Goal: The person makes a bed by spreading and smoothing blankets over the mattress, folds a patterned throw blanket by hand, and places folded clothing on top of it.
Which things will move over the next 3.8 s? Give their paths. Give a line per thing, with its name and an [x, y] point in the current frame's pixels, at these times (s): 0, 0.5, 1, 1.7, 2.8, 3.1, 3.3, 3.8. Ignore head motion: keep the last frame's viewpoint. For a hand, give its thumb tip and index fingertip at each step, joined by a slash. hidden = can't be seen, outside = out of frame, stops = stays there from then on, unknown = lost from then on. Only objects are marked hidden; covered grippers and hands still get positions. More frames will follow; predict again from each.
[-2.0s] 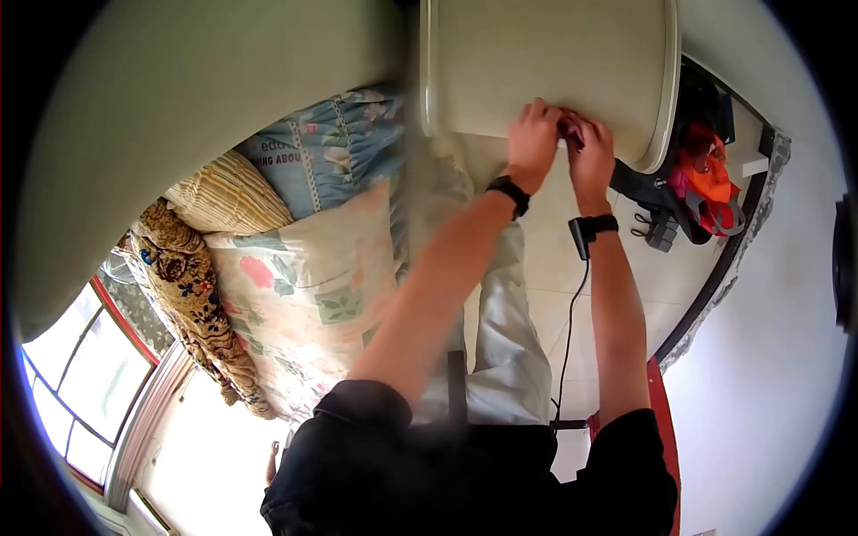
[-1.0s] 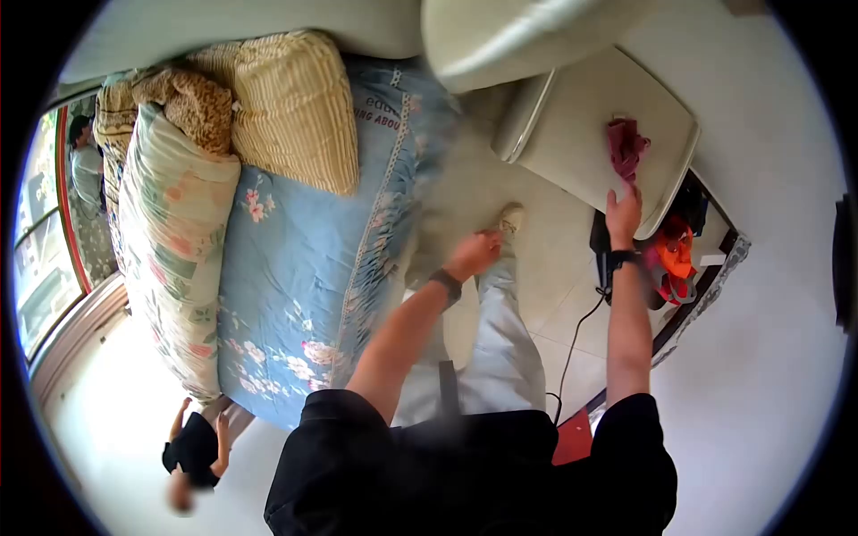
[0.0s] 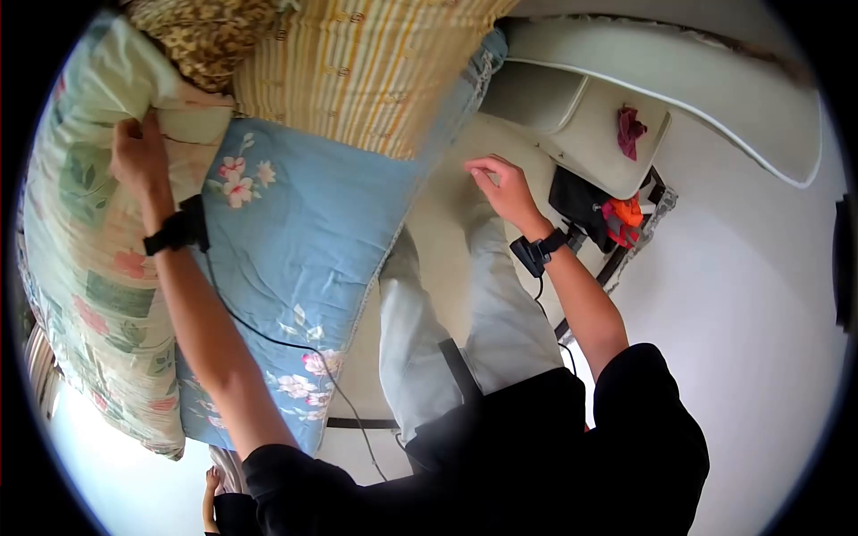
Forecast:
cream quilt with pink flowers: [107, 241] [72, 330] [68, 346] [68, 311] [114, 429] [109, 424] [101, 400] [71, 336]
brown blanket with blue flowers: [201, 33] [201, 33] [201, 33] [134, 61] [119, 249] [110, 177] [139, 110] [107, 263]
left hand: [150, 110]/[138, 126] [171, 208]/[164, 201] [129, 139]/[64, 132] [112, 97]/[110, 92] [110, 306]/[98, 297] [123, 258]/[98, 251] [152, 223]/[107, 203] [75, 200]/[49, 208]
right hand: [476, 171]/[470, 166] [82, 137]/[132, 45] [194, 248]/[191, 226] [269, 2]/outside unknown

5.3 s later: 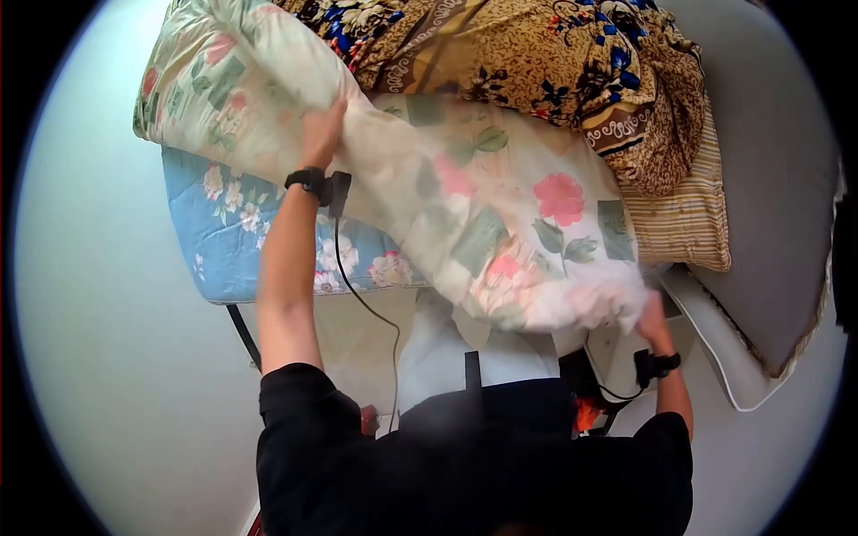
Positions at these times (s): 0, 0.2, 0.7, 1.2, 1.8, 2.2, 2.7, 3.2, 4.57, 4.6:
cream quilt with pink flowers: [436, 194] [428, 94] [383, 217] [342, 235] [413, 230] [403, 230] [372, 210] [318, 214] [340, 204] [340, 204]
left hand: [342, 100]/[329, 114] [114, 114]/[131, 124] [294, 340]/[298, 337] [237, 353]/[236, 339] [351, 344]/[357, 337] [340, 337]/[352, 330] [267, 329]/[269, 324] [227, 319]/[231, 324] [288, 289]/[293, 279] [296, 286]/[301, 276]
right hand: [624, 302]/[621, 295] [819, 260]/[821, 234] [622, 358]/[629, 344] [633, 395]/[652, 363] [685, 306]/[683, 291] [664, 310]/[659, 297] [517, 312]/[518, 305] [290, 328]/[293, 325] [378, 276]/[381, 270] [389, 267]/[392, 260]

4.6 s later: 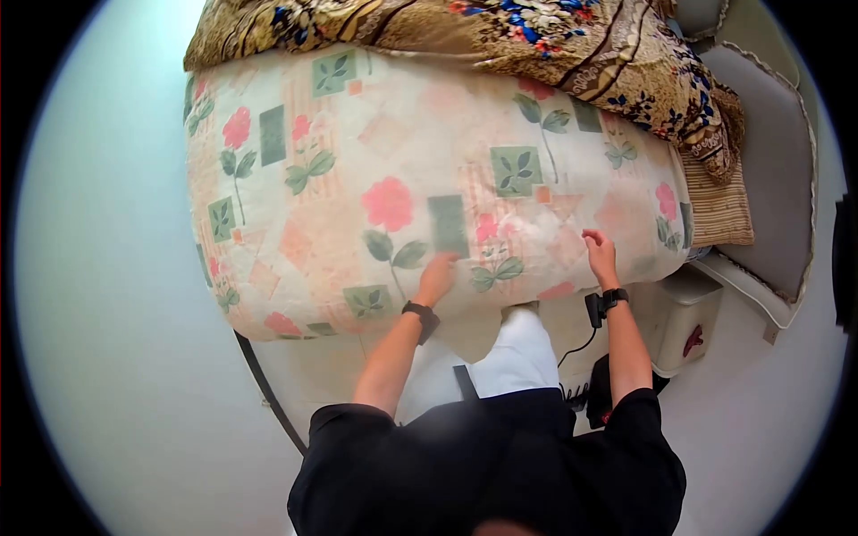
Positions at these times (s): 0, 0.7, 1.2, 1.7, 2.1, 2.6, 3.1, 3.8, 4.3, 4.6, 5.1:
brown blanket with blue flowers: [536, 40] [558, 39] [556, 70] [548, 49] [499, 111] [488, 141] [475, 126] [394, 166] [431, 164] [520, 151] [704, 193]
left hand: [449, 269]/[455, 256] [542, 233]/[539, 208] [554, 225]/[553, 203] [537, 233]/[538, 215] [422, 91]/[398, 94] [403, 113]/[350, 107] [306, 71]/[302, 62] [272, 355]/[283, 368] [291, 325]/[282, 334] [489, 211]/[476, 197] [729, 301]/[738, 256]
right hand: [587, 237]/[584, 232] [637, 75]/[650, 79] [623, 189]/[629, 191] [630, 56]/[632, 62] [582, 272]/[575, 264] [577, 318]/[576, 307] [558, 321]/[556, 308] [548, 302]/[551, 294] [591, 192]/[619, 184] [669, 196]/[673, 187] [786, 332]/[782, 324]

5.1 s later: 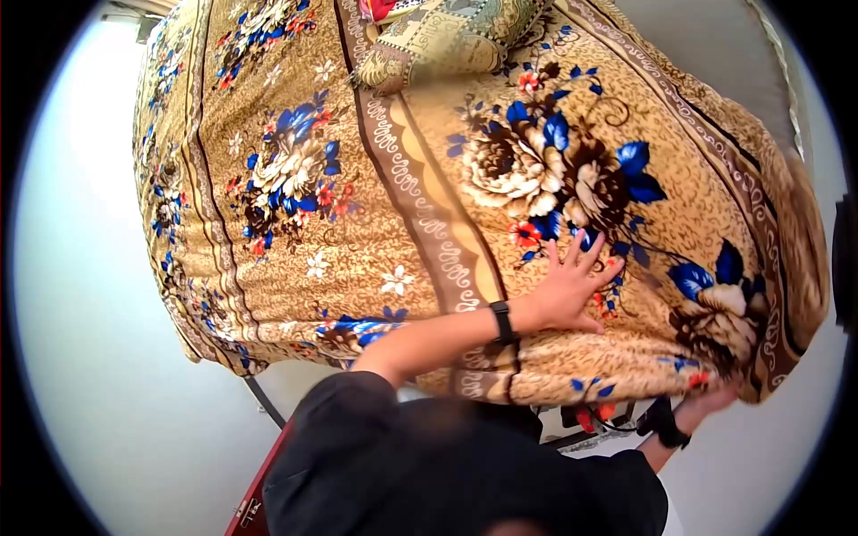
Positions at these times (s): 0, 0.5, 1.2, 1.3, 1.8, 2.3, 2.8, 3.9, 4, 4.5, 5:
brown blanket with blue flowers: [429, 214] [403, 187] [505, 185] [533, 201] [415, 198] [368, 217] [348, 232] [277, 275] [275, 277] [272, 274] [280, 264]
left hand: [600, 328]/[620, 260] [480, 222]/[483, 206] [659, 292]/[656, 226] [690, 312]/[689, 247] [526, 288]/[536, 261] [477, 291]/[487, 269] [435, 304]/[442, 277] [225, 316]/[223, 323] [221, 317]/[220, 323] [179, 329]/[181, 333] [222, 352]/[229, 360]
right hand: [736, 368]/[737, 348] [650, 283]/[645, 283] [718, 326]/[719, 314] [744, 379]/[742, 357] [655, 270]/[655, 276] [569, 253]/[585, 252] [467, 268]/[506, 243] [308, 312]/[308, 304] [305, 307]/[305, 305] [283, 326]/[285, 329] [308, 325]/[311, 327]

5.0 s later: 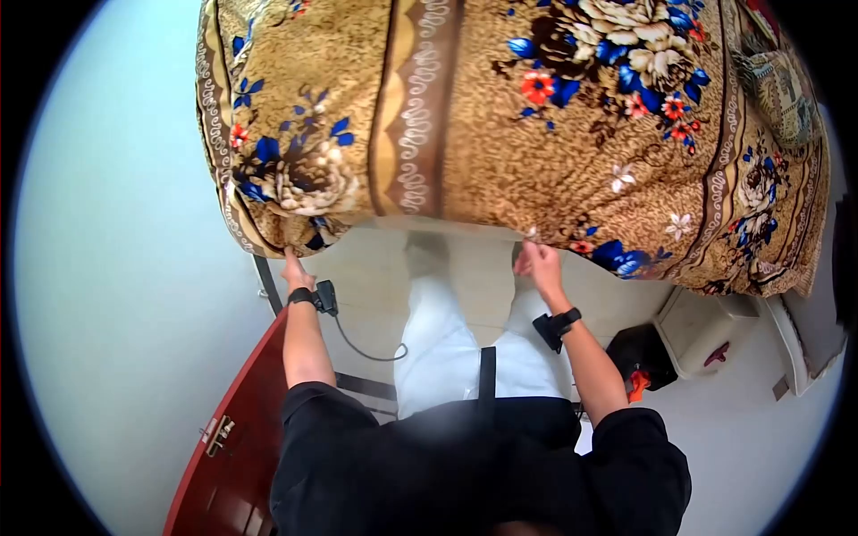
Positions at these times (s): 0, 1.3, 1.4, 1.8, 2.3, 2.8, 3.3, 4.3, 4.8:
cream quilt with pink flowers: hidden [370, 153] [367, 156] [266, 245] [335, 184] [367, 157] [205, 200] [351, 144] [388, 123]
brown blanket with blue flowers: [489, 127] [714, 112] stops
left hand: [289, 245]/[292, 258] [250, 184]/[240, 181] [242, 184]/[238, 186] [116, 233]/[121, 239] [224, 232]/[207, 225] [274, 230]/[290, 220] [58, 269]/[61, 236] [220, 223]/[227, 217] [210, 202]/[194, 216]
right hand: [527, 240]/[523, 245] [494, 192]/[508, 208] [498, 197]/[506, 210] [492, 281]/[475, 304] [502, 153]/[506, 147] [516, 248]/[502, 246] outside/[782, 447] [572, 237]/[574, 237] [509, 225]/[517, 243]

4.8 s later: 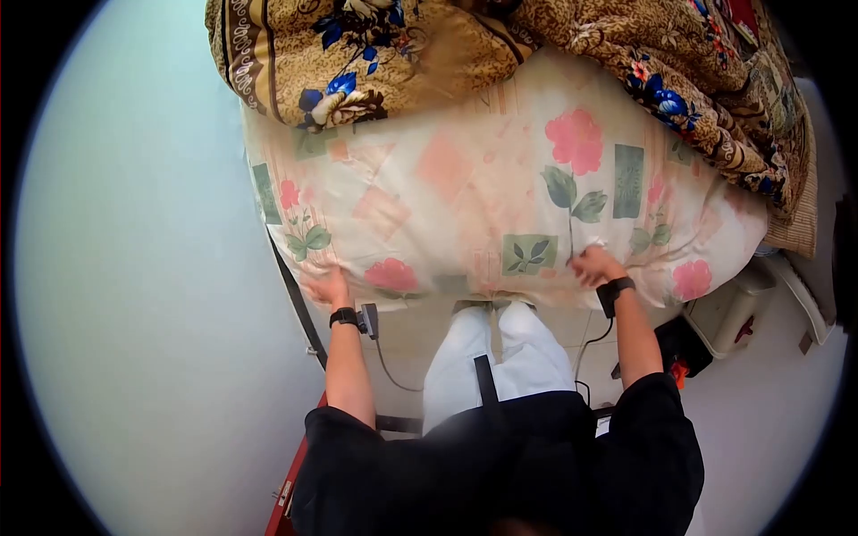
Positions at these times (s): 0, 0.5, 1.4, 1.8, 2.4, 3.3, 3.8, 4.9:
cream quilt with pink flowers: [476, 201] [476, 201] [476, 201] [476, 201] [476, 201] [729, 213] [711, 185] [768, 294]
brown blanket with blue flowers: [509, 40] [517, 26] [460, 148] [432, 156] [469, 154] [733, 25] stops
left hand: [335, 261]/[313, 273] [292, 88]/[291, 84] [102, 367]/[93, 353] [166, 429]/[166, 425] [264, 358]/[263, 352] [775, 369]/[785, 354] [781, 270]/[795, 229] [813, 358]/[818, 348]
right hand: [572, 252]/[577, 263] [709, 87]/[700, 80] unknown

